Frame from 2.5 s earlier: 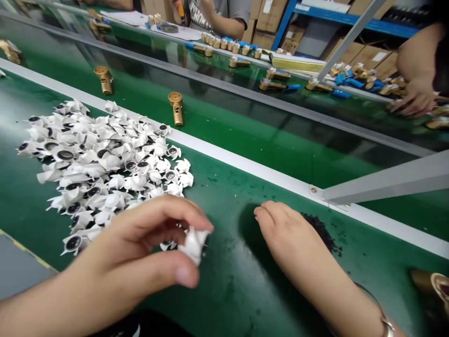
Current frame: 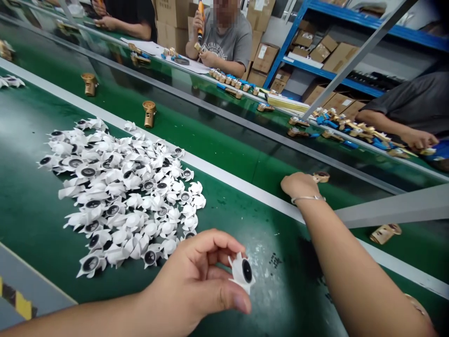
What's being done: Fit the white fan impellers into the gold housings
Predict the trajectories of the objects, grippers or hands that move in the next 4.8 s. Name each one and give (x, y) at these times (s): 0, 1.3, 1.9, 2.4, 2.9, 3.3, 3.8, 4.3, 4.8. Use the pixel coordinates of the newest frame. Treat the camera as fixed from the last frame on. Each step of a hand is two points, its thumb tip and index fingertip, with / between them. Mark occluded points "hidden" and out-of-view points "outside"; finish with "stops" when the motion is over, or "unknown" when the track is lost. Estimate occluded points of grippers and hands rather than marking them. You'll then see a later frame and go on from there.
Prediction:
white fan impeller: (242, 272) (232, 241) (232, 242) (224, 243) hidden hidden hidden hidden hidden
gold fan housing: (317, 178) (246, 241) (242, 241) (238, 241) (277, 168) (187, 148) stops
white fan impeller: hidden hidden hidden hidden hidden (218, 270) (222, 271) (247, 288) (249, 253)
left hand: (252, 312)/(240, 256) (253, 276)/(226, 231) (250, 273)/(225, 233) (241, 254)/(229, 227) unknown
right hand: (281, 178)/(289, 175) (251, 259)/(249, 259) (251, 264)/(256, 267) (253, 266)/(237, 249) (272, 175)/(278, 173) (294, 285)/(287, 277) (265, 283)/(260, 282) (257, 285)/(255, 288) (281, 213)/(274, 193)

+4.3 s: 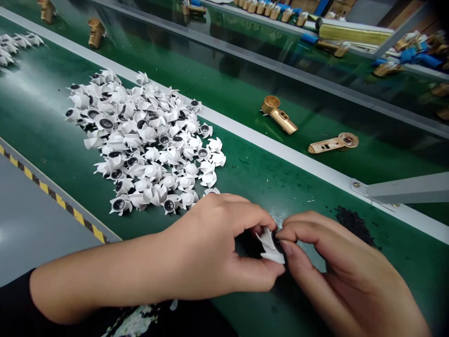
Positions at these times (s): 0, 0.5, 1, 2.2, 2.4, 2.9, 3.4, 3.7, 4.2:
white fan impeller: (271, 245) (279, 208) (258, 198) (261, 214) (261, 214) (257, 211) hidden hidden hidden
gold fan housing: (334, 143) (334, 143) (323, 148) (278, 214) (281, 213) (269, 210) (347, 138) stops
left hand: (277, 265)/(278, 239) (289, 238)/(283, 205) (280, 226)/(262, 194) (271, 246)/(272, 195) (274, 248)/(276, 197) (266, 241)/(254, 167) (221, 170)/(221, 171) (226, 161)/(233, 148) (309, 250)/(302, 204)
right hand: (285, 245)/(282, 246) (327, 170)/(321, 144) (317, 162)/(339, 112) (283, 232)/(277, 185) (284, 236)/(278, 188) (284, 222)/(277, 181) (314, 171)/(313, 165) (306, 238)/(300, 232) (313, 220)/(307, 224)

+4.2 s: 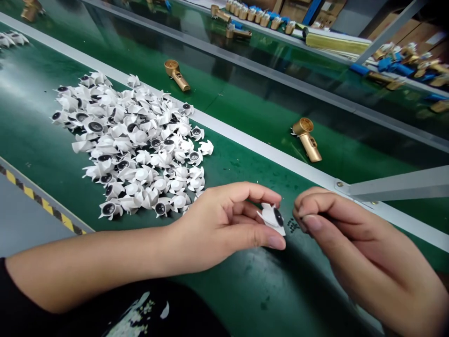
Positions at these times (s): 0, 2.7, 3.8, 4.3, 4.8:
white fan impeller: (272, 219) (270, 211) (262, 216) (253, 210) hidden
left hand: (288, 247)/(283, 205) (282, 250)/(259, 203) (277, 245)/(270, 209) (272, 243)/(237, 158) (137, 233)/(128, 180)

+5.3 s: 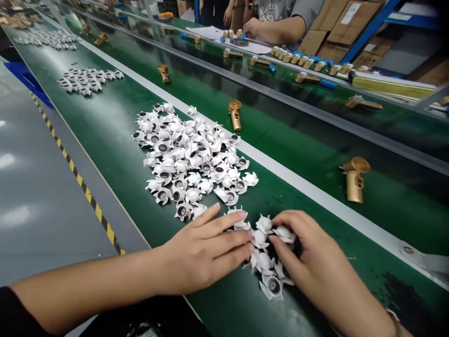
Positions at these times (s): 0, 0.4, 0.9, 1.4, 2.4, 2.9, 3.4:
white fan impeller: (283, 234) (338, 268) (338, 283) (338, 282) (338, 281) (336, 290) hidden
white fan impeller: (264, 225) (264, 225) (264, 225) (307, 228) (301, 227) stops
white fan impeller: hidden (295, 244) (295, 244) (302, 255) (295, 251) stops
white fan impeller: hidden (258, 247) (257, 247) (257, 247) (244, 252) (238, 254) (229, 227)
left hand: (231, 253)/(251, 249) (260, 245)/(277, 232) (296, 223)/(295, 213) (285, 237)/(301, 232) (271, 264)/(278, 245) (240, 266)/(249, 247) (245, 244)/(255, 235)
right hand: (277, 231)/(273, 224) (330, 277)/(314, 259) (332, 238)/(328, 228) (308, 264)/(306, 245) (345, 293)/(338, 265) (340, 321)/(316, 281) (346, 312)/(338, 302)

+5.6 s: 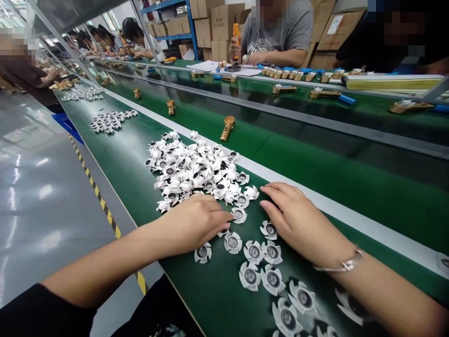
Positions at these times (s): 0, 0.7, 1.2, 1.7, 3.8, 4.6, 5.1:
left hand: (228, 224)/(233, 217) (288, 306)/(261, 207) (305, 331)/(295, 234) outside/(356, 280) outside (346, 300)/(344, 296) (329, 295)/(333, 302)
right hand: (263, 200)/(259, 188) (281, 214)/(260, 197) (312, 247)/(291, 218) unknown

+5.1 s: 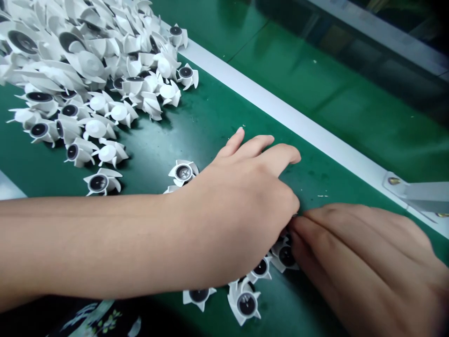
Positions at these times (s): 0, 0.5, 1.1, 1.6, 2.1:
left hand: (264, 220)/(267, 226) (280, 219)/(277, 213) (263, 197)/(272, 194) (263, 191)/(270, 191) (263, 191)/(270, 191)
right hand: (303, 252)/(289, 242) (337, 243)/(331, 232) (326, 224)/(326, 222) (279, 196)/(282, 200) (362, 242)/(361, 229)

